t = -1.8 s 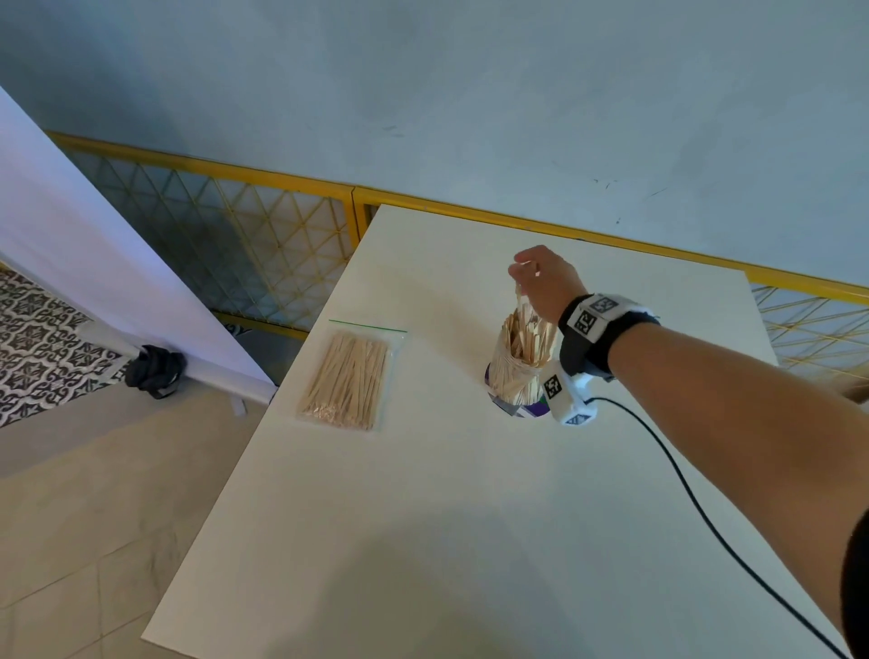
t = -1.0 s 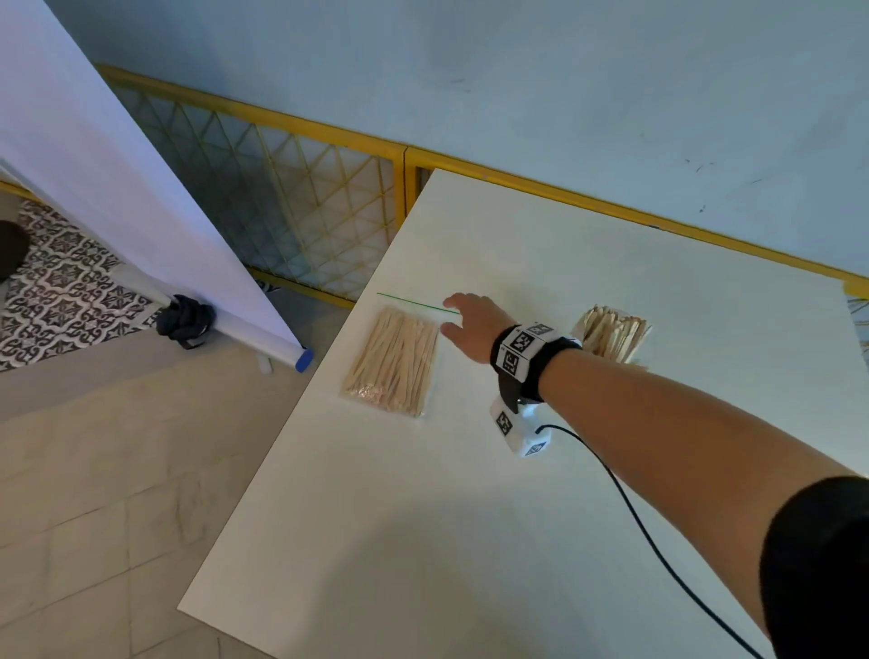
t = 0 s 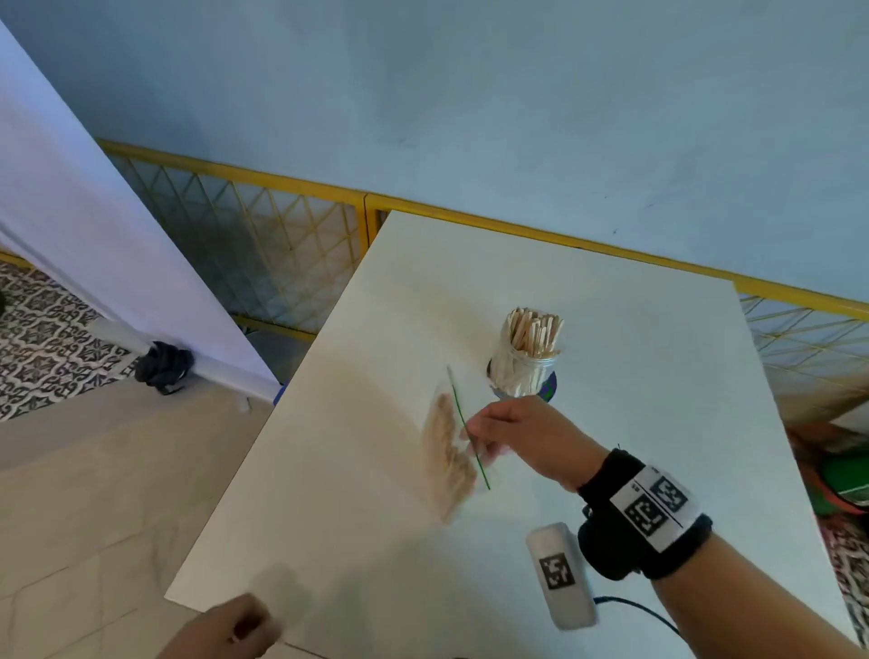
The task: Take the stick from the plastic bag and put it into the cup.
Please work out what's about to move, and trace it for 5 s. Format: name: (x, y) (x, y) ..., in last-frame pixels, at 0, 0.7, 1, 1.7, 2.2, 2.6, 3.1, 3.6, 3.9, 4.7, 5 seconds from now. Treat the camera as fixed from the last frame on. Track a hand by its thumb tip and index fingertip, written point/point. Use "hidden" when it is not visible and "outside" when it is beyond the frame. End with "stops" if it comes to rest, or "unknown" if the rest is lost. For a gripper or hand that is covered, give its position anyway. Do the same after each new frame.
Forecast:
clear zip bag with green seal: hidden (618, 451) (576, 493) (554, 478) (577, 439) (555, 448) (546, 441) (527, 413) (529, 424) (554, 417) (552, 420)
thick bundle of wooden sticks: hidden hidden hidden hidden hidden hidden hidden (550, 432) (569, 437) (595, 397) (597, 397)

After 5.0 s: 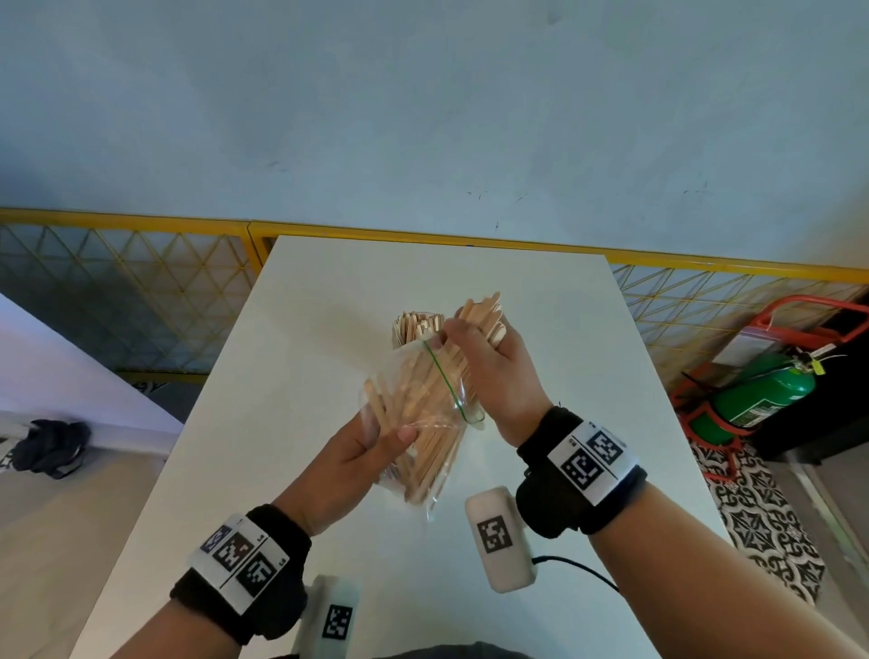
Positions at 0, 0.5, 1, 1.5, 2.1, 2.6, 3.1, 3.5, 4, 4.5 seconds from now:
clear zip bag with green seal: (418, 419) (422, 419) (427, 420) (424, 410) (421, 405) (423, 398) (416, 390) (413, 389) (395, 396) (380, 396)
thick bundle of wooden sticks: (452, 387) (448, 388) (479, 335) (468, 333) (448, 368) (478, 310) (455, 304) (479, 273) (475, 233) (496, 167)
left hand: (412, 421)/(435, 414) (415, 425)/(427, 438) (425, 434)/(445, 434) (423, 431)/(438, 424) (424, 418)/(439, 423) (423, 410)/(433, 423) (440, 434)/(440, 390) (431, 424)/(434, 389) (412, 426)/(417, 399) (394, 426)/(399, 405)
right hand: (451, 323)/(439, 340) (444, 329)/(440, 337) (471, 255)/(465, 304) (458, 256)/(456, 296) (424, 304)/(441, 332) (474, 234)/(462, 286) (445, 244)/(437, 292) (479, 199)/(465, 250) (470, 155)/(460, 194) (492, 74)/(484, 118)

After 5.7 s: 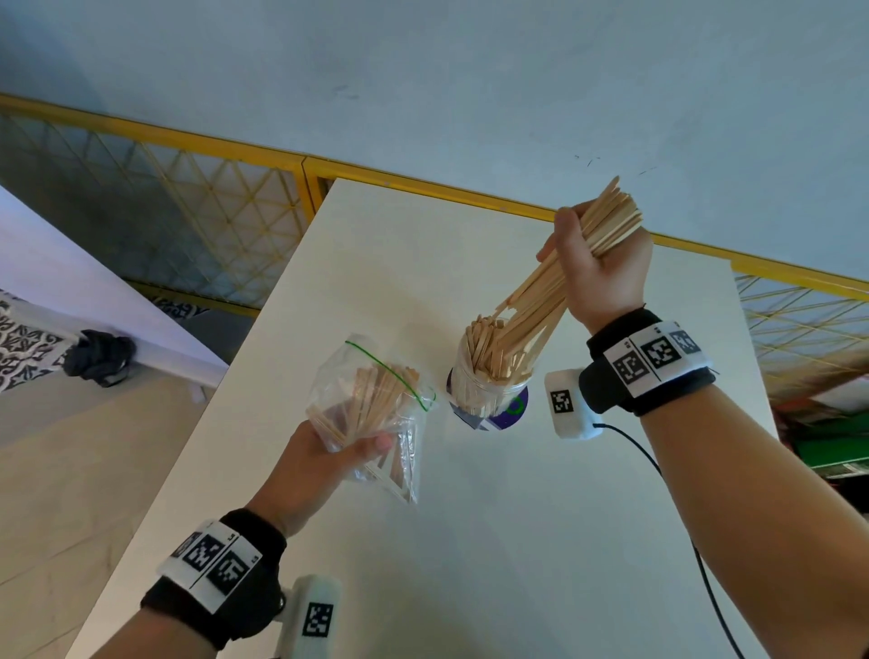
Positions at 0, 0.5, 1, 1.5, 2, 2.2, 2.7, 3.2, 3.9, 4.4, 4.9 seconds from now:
thick bundle of wooden sticks: (554, 283) (545, 289) (542, 297) (528, 299) (517, 317) (516, 312) (512, 320) (515, 321) (519, 326) (514, 330) (511, 331)
right hand: (562, 213)/(542, 252) (556, 219)/(539, 255) (539, 235)/(532, 263) (515, 237)/(514, 267) (504, 274)/(517, 302) (503, 270)/(505, 294) (483, 303)/(487, 309) (485, 310)/(491, 312) (487, 331)/(484, 322) (486, 311)/(487, 325) (484, 323)/(480, 327)

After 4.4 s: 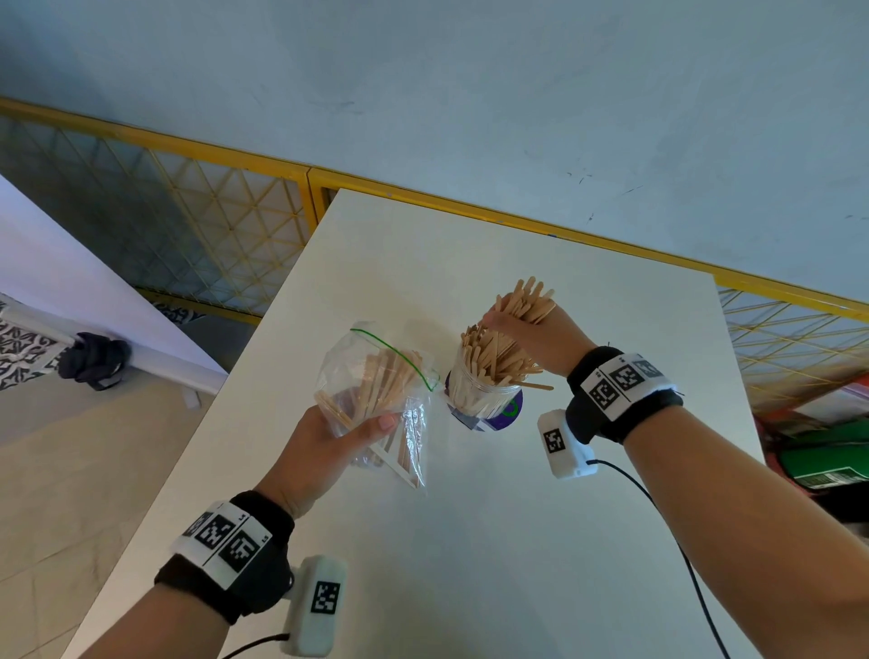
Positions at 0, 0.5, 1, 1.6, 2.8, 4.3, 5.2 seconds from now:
clear zip bag with green seal: (376, 398) (374, 395) (376, 394) (374, 396) (382, 401) (393, 437) (388, 413)
thin bundle of wooden sticks: (380, 397) (377, 395) (380, 393) (378, 394) (387, 398) (438, 449) (418, 422)
left hand: (391, 419)/(401, 398) (388, 418)/(397, 394) (389, 416)/(395, 392) (384, 414)/(394, 393) (401, 417)/(405, 403) (458, 488)/(464, 464) (427, 452)/(424, 440)
right hand: (485, 314)/(485, 328) (483, 326)/(479, 329) (542, 245)/(485, 311) (488, 285)/(481, 268) (491, 381)/(511, 309) (383, 432)/(388, 400) (406, 374)/(412, 373)

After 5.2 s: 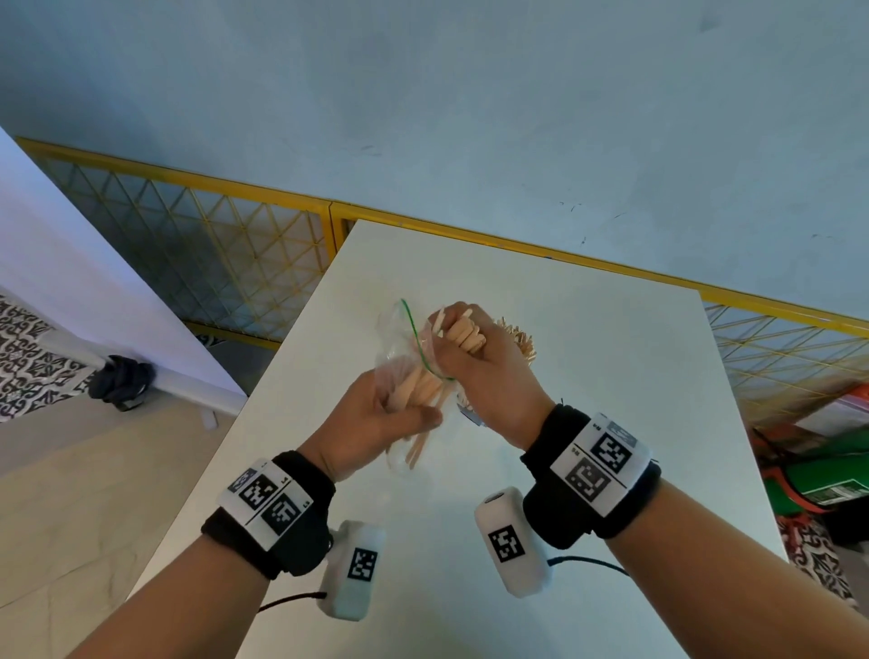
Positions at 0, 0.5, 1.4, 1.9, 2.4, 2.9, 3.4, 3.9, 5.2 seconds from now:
clear zip bag with green seal: (411, 380) (433, 372) (433, 374) (447, 375) (454, 369) (432, 389) (407, 391) (394, 382) (398, 376)
thin bundle of wooden sticks: (437, 378) (449, 376) (462, 362) (468, 357) (493, 344) (548, 289) (542, 298) (520, 321) (504, 339)
left hand: (443, 413)/(441, 402) (444, 407)/(426, 403) (448, 420)/(425, 404) (462, 400)/(440, 395) (465, 406)/(450, 394) (428, 385)/(442, 387) (408, 389)/(416, 386) (400, 379)/(404, 375) (402, 376)/(405, 369)
right hand: (428, 342)/(433, 339) (456, 329)/(466, 353) (470, 326)/(472, 359) (466, 343)/(477, 358) (497, 331)/(508, 355) (538, 266)/(542, 290) (529, 279)/(549, 307) (505, 308)/(529, 329) (483, 330)/(508, 334)

